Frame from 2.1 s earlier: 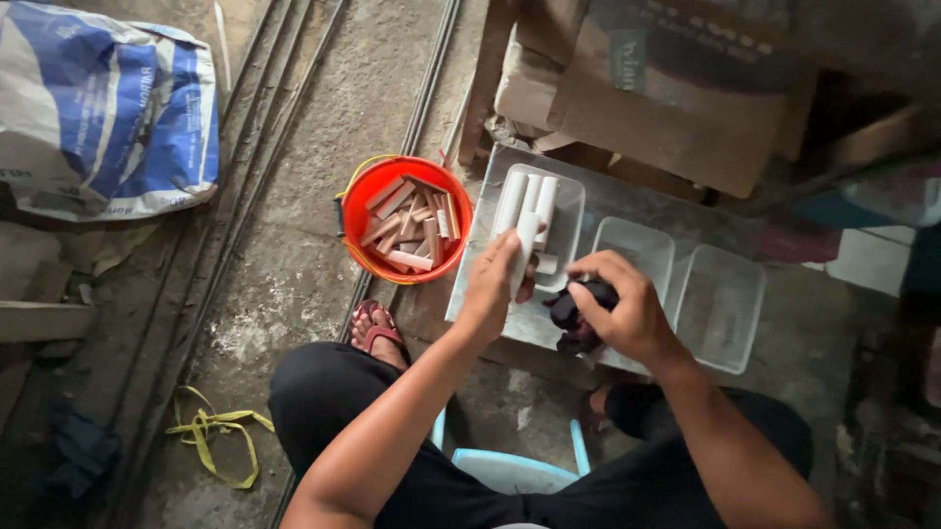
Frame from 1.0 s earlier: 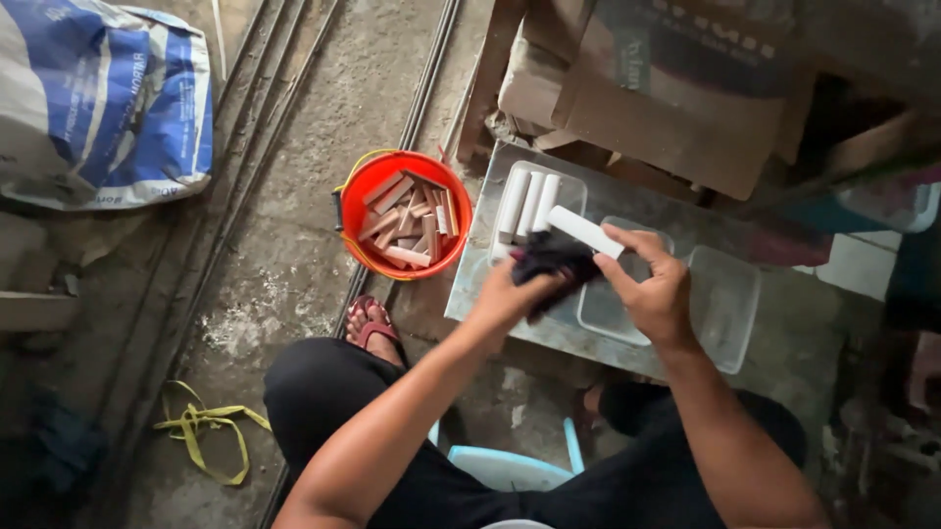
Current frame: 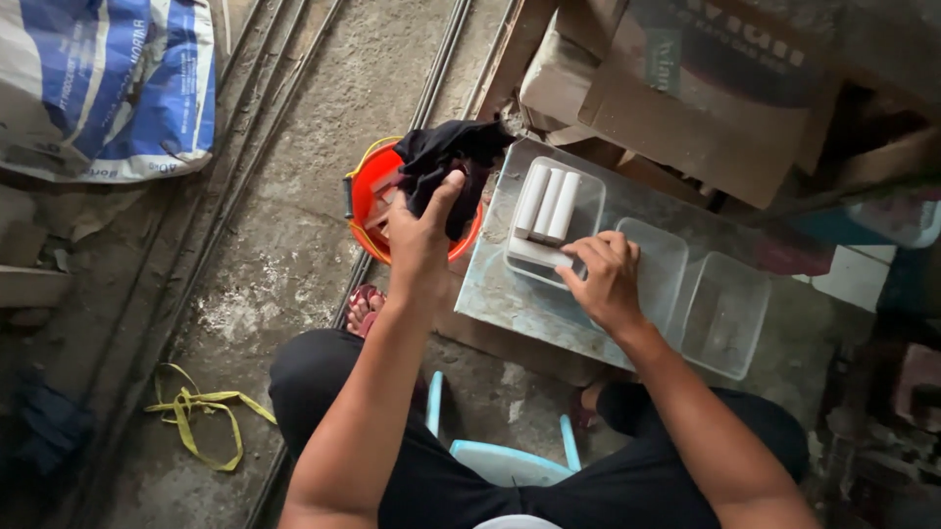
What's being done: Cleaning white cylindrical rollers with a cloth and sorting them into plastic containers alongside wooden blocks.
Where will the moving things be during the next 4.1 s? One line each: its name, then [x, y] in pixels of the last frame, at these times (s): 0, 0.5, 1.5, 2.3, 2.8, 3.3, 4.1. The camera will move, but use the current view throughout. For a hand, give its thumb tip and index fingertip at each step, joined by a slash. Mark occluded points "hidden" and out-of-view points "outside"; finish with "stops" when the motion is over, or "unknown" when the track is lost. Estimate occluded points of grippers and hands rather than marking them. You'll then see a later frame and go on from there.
dark maroon and black cloth: [445, 166] [451, 169] [637, 262] [683, 251] [660, 256] [647, 254] [580, 285]
white roller piece: hidden hidden hidden hidden [434, 137] [564, 266] [570, 244]
left hand: [458, 168]/[440, 177] [462, 172]/[444, 180] [503, 171]/[508, 182] [408, 194]/[393, 191] [441, 157]/[426, 158] [578, 269]/[581, 247] [543, 252]/[572, 239]
right hand: [558, 272]/[566, 253] [560, 272]/[568, 256] [607, 286]/[634, 246] [656, 267]/[686, 237] [646, 266]/[671, 249] [631, 264]/[663, 220] [558, 296]/[581, 260]

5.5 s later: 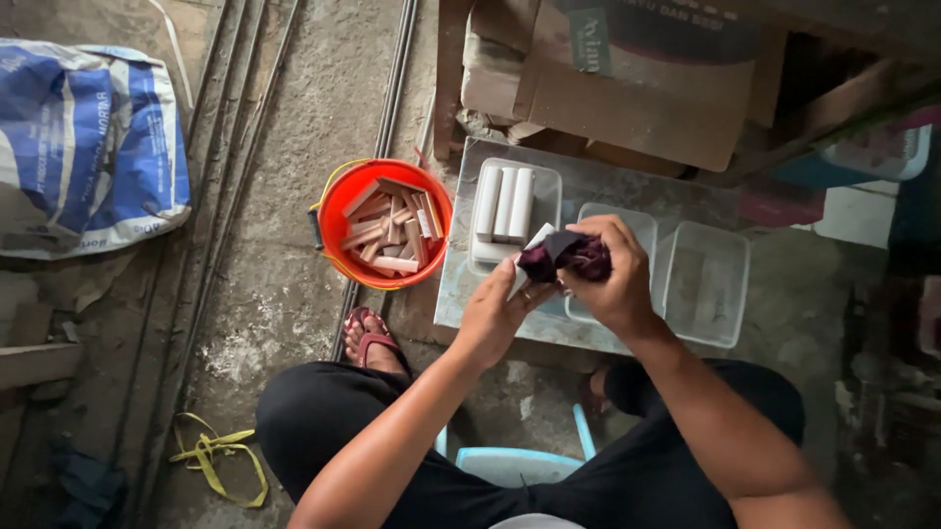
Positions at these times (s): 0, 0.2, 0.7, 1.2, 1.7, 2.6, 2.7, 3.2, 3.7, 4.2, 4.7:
dark maroon and black cloth: [570, 257] [591, 242] [539, 286] [582, 252] [564, 268] [542, 286] [530, 297] [547, 328] [543, 353] [506, 335] [405, 268]
white roller piece: [531, 256] [533, 272] [534, 244] [505, 244] [540, 260] [502, 269] [505, 278] [533, 279] [561, 296] [540, 284] [515, 252]
left hand: [512, 261]/[538, 246] [524, 268]/[546, 250] [515, 265]/[541, 247] [503, 241]/[509, 246] [531, 265]/[530, 256] [482, 250]/[528, 262] [480, 251]/[529, 246] [563, 295]/[559, 283] [563, 326]/[560, 311] [526, 282]/[519, 275] [363, 215]/[358, 185]
right hand: [554, 268]/[572, 229] [568, 254]/[590, 220] [522, 306]/[535, 264] [595, 244]/[595, 216] [547, 265]/[556, 244] [526, 296]/[530, 266] [516, 310]/[520, 278] [547, 281]/[547, 242] [582, 284]/[579, 277] [561, 301]/[560, 279] [542, 261]/[540, 248]

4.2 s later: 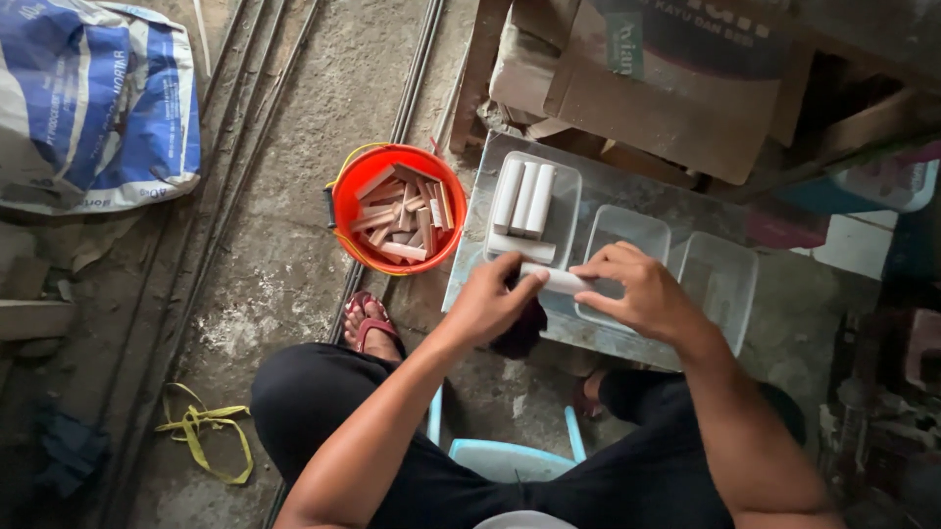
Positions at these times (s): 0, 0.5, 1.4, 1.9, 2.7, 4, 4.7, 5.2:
dark maroon and black cloth: [519, 326] [430, 249] [457, 247] [516, 306] [489, 395] [561, 261] [552, 267] [564, 255]
white roller piece: [556, 279] [528, 248] [511, 234] stops
left hand: [544, 276]/[537, 268] [395, 192]/[391, 163] [427, 203]/[439, 185] [469, 218]/[458, 191] [375, 183]/[375, 187] [548, 256]/[558, 234] [539, 260]/[549, 242] [529, 253]/[541, 227]
right hand: [576, 298]/[577, 276] [555, 259]/[554, 246] [550, 261]/[558, 239] [506, 333]/[503, 285] [504, 393]/[476, 380] [549, 280]/[572, 235] [541, 284]/[568, 259] [546, 274]/[569, 255]

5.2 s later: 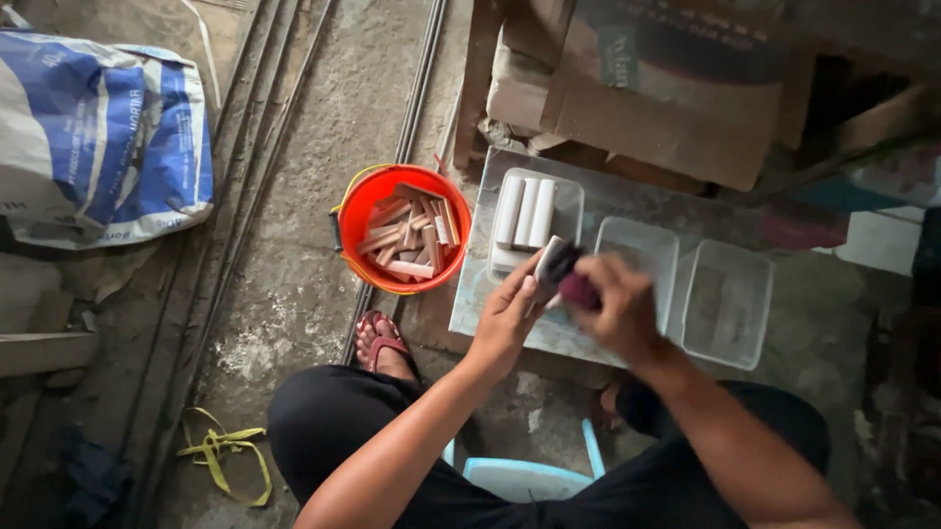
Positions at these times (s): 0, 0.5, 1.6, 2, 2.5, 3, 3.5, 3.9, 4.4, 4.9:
dark maroon and black cloth: [568, 278] [570, 269] [526, 330] [531, 334] [540, 322] [530, 323] [541, 315] [525, 329] [590, 273] [544, 321]
white roller piece: [543, 266] [544, 296] [529, 268] [534, 272] [541, 269] [538, 267] [541, 262] [532, 269] stops
left hand: [532, 277]/[543, 250] [500, 272]/[550, 262] [472, 260]/[527, 243] [488, 268]/[535, 250] [489, 269]/[537, 254] [481, 265]/[536, 249] [483, 263]/[540, 249] [484, 263]/[529, 248] [512, 255]/[548, 251] [521, 261]/[556, 256]
right hand: [550, 298]/[572, 278] [547, 290]/[570, 265] [506, 365]/[519, 315] [514, 366]/[528, 320] [530, 343]/[543, 303] [519, 353]/[530, 307] [528, 339]/[538, 297] [522, 352]/[528, 308] [581, 279]/[598, 248] [527, 350]/[536, 303]

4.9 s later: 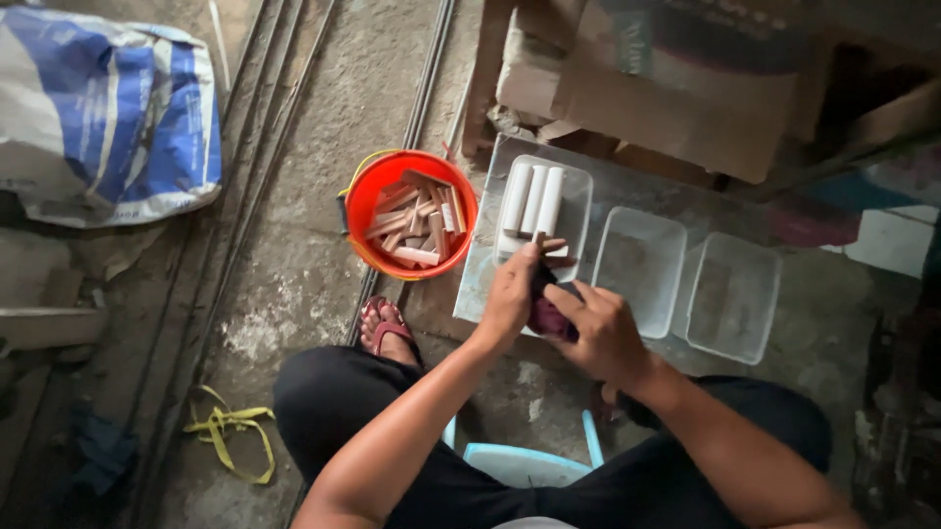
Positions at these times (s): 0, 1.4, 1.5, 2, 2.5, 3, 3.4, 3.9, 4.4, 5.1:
dark maroon and black cloth: [551, 307] [576, 345] [581, 341] [579, 374] [574, 365] [549, 295] [541, 340] [516, 390] [521, 382] [534, 329]
white roller piece: [535, 253] [584, 308] [581, 301] [539, 247] [536, 250] [528, 250] stops
white roller piece: hidden hidden hidden hidden hidden hidden hidden hidden [387, 190] [479, 281]
left hand: [530, 245]/[566, 242] [590, 314]/[581, 318] [589, 311]/[574, 318] [606, 337]/[595, 331] [604, 336]/[587, 337] [530, 255]/[527, 227] [422, 177]/[427, 163] [393, 219]/[392, 219] [391, 186]/[386, 182] [455, 238]/[488, 211]
right hand: [534, 335]/[544, 289] [592, 309]/[578, 297] [602, 301]/[590, 286] [562, 258]/[562, 247] [554, 264]/[557, 250] [537, 322]/[534, 259] [550, 364]/[514, 324] [517, 409]/[486, 386] [534, 395]/[497, 360] [527, 364]/[525, 314]

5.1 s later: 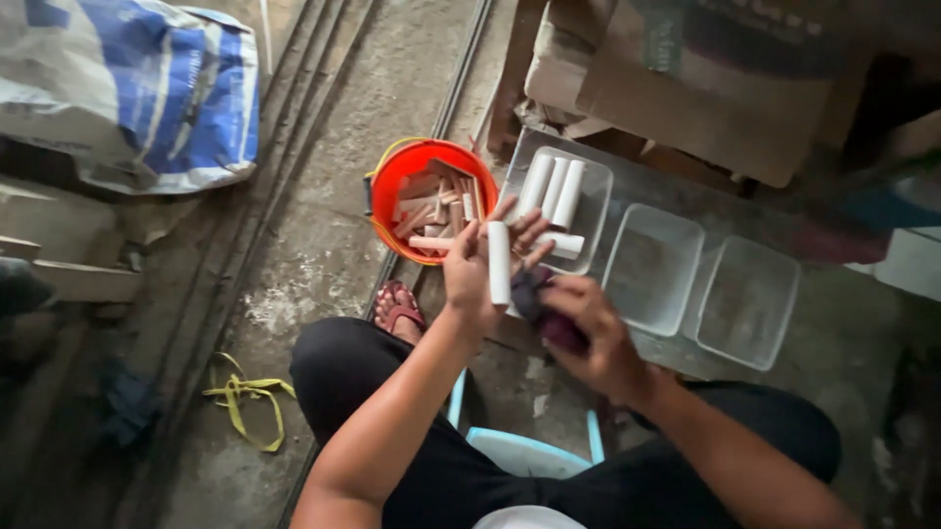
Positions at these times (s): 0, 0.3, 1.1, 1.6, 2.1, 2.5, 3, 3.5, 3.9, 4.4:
dark maroon and black cloth: [548, 312] [562, 274] [539, 316] [561, 284] [583, 262] [564, 321] [560, 364] [562, 374] stops
white roller piece: [498, 263] [544, 311] [536, 277] [534, 305] [543, 295] [560, 276] [599, 297] [568, 238] [558, 234] [556, 236]
left hand: [479, 220]/[513, 196] [510, 247]/[568, 262] [502, 241]/[563, 239] [505, 238]/[569, 247] [519, 245]/[571, 251] [570, 274]/[576, 264] [594, 331]/[597, 270] [595, 347]/[607, 312] stops
right hand: [540, 344]/[541, 295] [544, 290]/[541, 262] [532, 326]/[535, 305] [547, 296]/[549, 275] [572, 271]/[579, 249] [556, 334]/[556, 290] [623, 282]/[609, 272] [593, 251]/[591, 228] [584, 249]/[585, 226] [580, 252]/[582, 232]

